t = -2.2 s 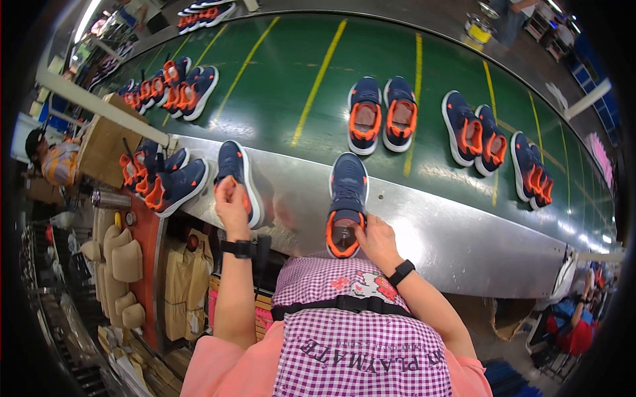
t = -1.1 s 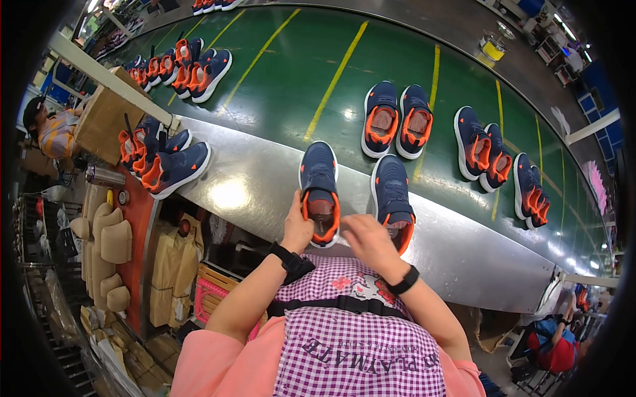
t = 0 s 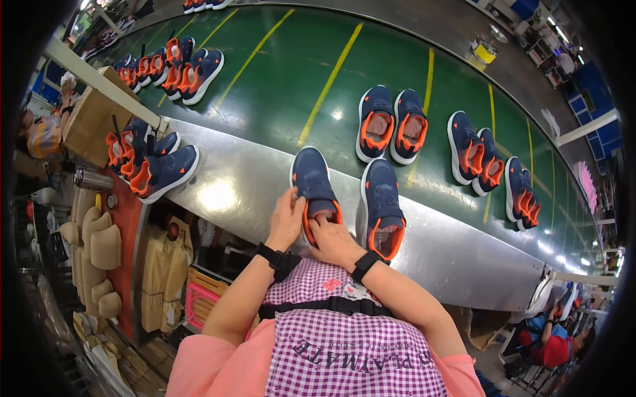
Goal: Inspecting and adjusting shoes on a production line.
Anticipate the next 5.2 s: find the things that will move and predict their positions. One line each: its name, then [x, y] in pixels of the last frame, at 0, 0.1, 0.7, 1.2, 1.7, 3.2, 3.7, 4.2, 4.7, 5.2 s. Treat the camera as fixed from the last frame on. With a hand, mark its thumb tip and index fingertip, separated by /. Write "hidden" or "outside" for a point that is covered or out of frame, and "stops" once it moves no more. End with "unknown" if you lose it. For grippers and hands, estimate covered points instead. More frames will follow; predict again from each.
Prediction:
navy and orange sneaker, right foot: [382, 210] [382, 210] [382, 210] [382, 210] [382, 210] [382, 210] [382, 210] [382, 210] [347, 200] [342, 193]
navy and orange sneaker, left foot: [315, 196] [320, 202] [320, 196] [326, 200] [328, 198] [315, 192] [311, 191] [311, 198] [302, 192] [305, 190]
left hand: [306, 203]/[305, 197] [307, 207]/[306, 202] [317, 190]/[313, 192] [313, 195]/[316, 197] [312, 203]/[316, 205] [305, 212]/[299, 197] [301, 215]/[295, 203] [303, 216]/[290, 189] [295, 211]/[292, 190] [325, 245]/[325, 217]
right hand: [312, 247]/[311, 224] [317, 252]/[317, 230] [314, 244]/[318, 229] [325, 246]/[329, 231] [326, 244]/[327, 228] [303, 242]/[307, 219] [300, 241]/[303, 221] [385, 228]/[402, 208] [354, 225]/[358, 217] [354, 214]/[361, 202]

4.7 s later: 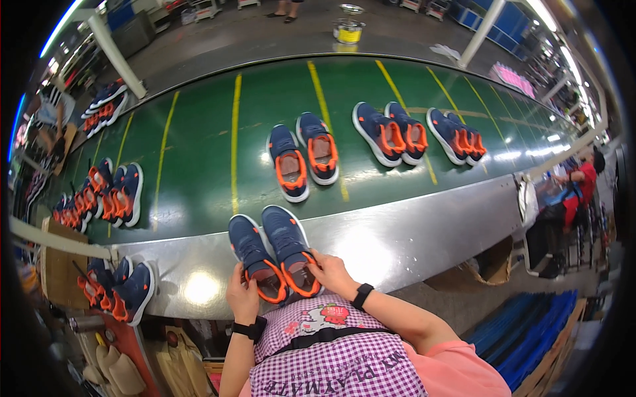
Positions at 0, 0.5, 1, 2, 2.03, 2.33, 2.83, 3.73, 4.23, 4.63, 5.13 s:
navy and orange sneaker, right foot: [290, 250] [286, 244] [259, 235] [218, 169] stops
navy and orange sneaker, left foot: [256, 259] [256, 257] [234, 243] [195, 179] stops
navy and orange sneaker, right foot: [128, 196] [128, 196] [128, 196] [128, 196] [128, 196] [133, 192] [145, 212] [217, 262] [251, 262] [253, 265] [252, 260]
navy and orange sneaker, left foot: [115, 197] [115, 197] [115, 197] [115, 197] [115, 197] [119, 196] [142, 230] [187, 280] stops
left hand: [256, 279]/[244, 263] [294, 297]/[280, 274] [267, 280]/[255, 266] [148, 225]/[139, 213] [148, 226]/[140, 216] [152, 223]/[142, 219] [174, 225]/[172, 223] [262, 283]/[254, 280] [285, 286]/[277, 275] [270, 268]/[266, 254] [281, 263]/[276, 259]
right hand: [312, 265]/[313, 256] [307, 256]/[309, 242] [321, 267]/[320, 261] [293, 288]/[296, 283] [293, 288]/[296, 283] [286, 287]/[288, 285] [300, 294]/[299, 290] [324, 282]/[322, 275] [287, 282]/[287, 252] [288, 277]/[285, 250] [291, 278]/[282, 255]

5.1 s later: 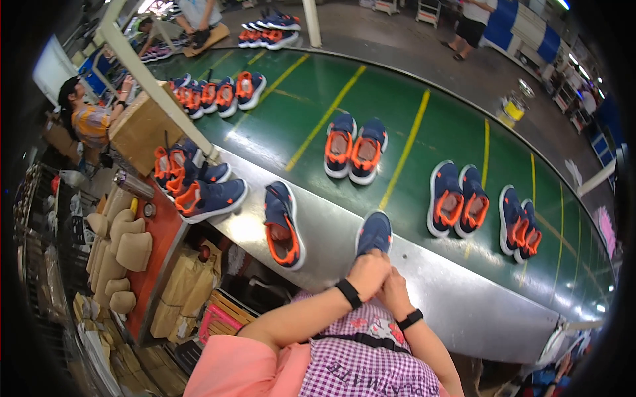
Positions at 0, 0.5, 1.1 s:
left hand: [380, 266]/[378, 260] [362, 272]/[372, 260] [359, 276]/[370, 265]
right hand: [373, 283]/[382, 260] [372, 281]/[382, 258] [379, 220]/[379, 212]

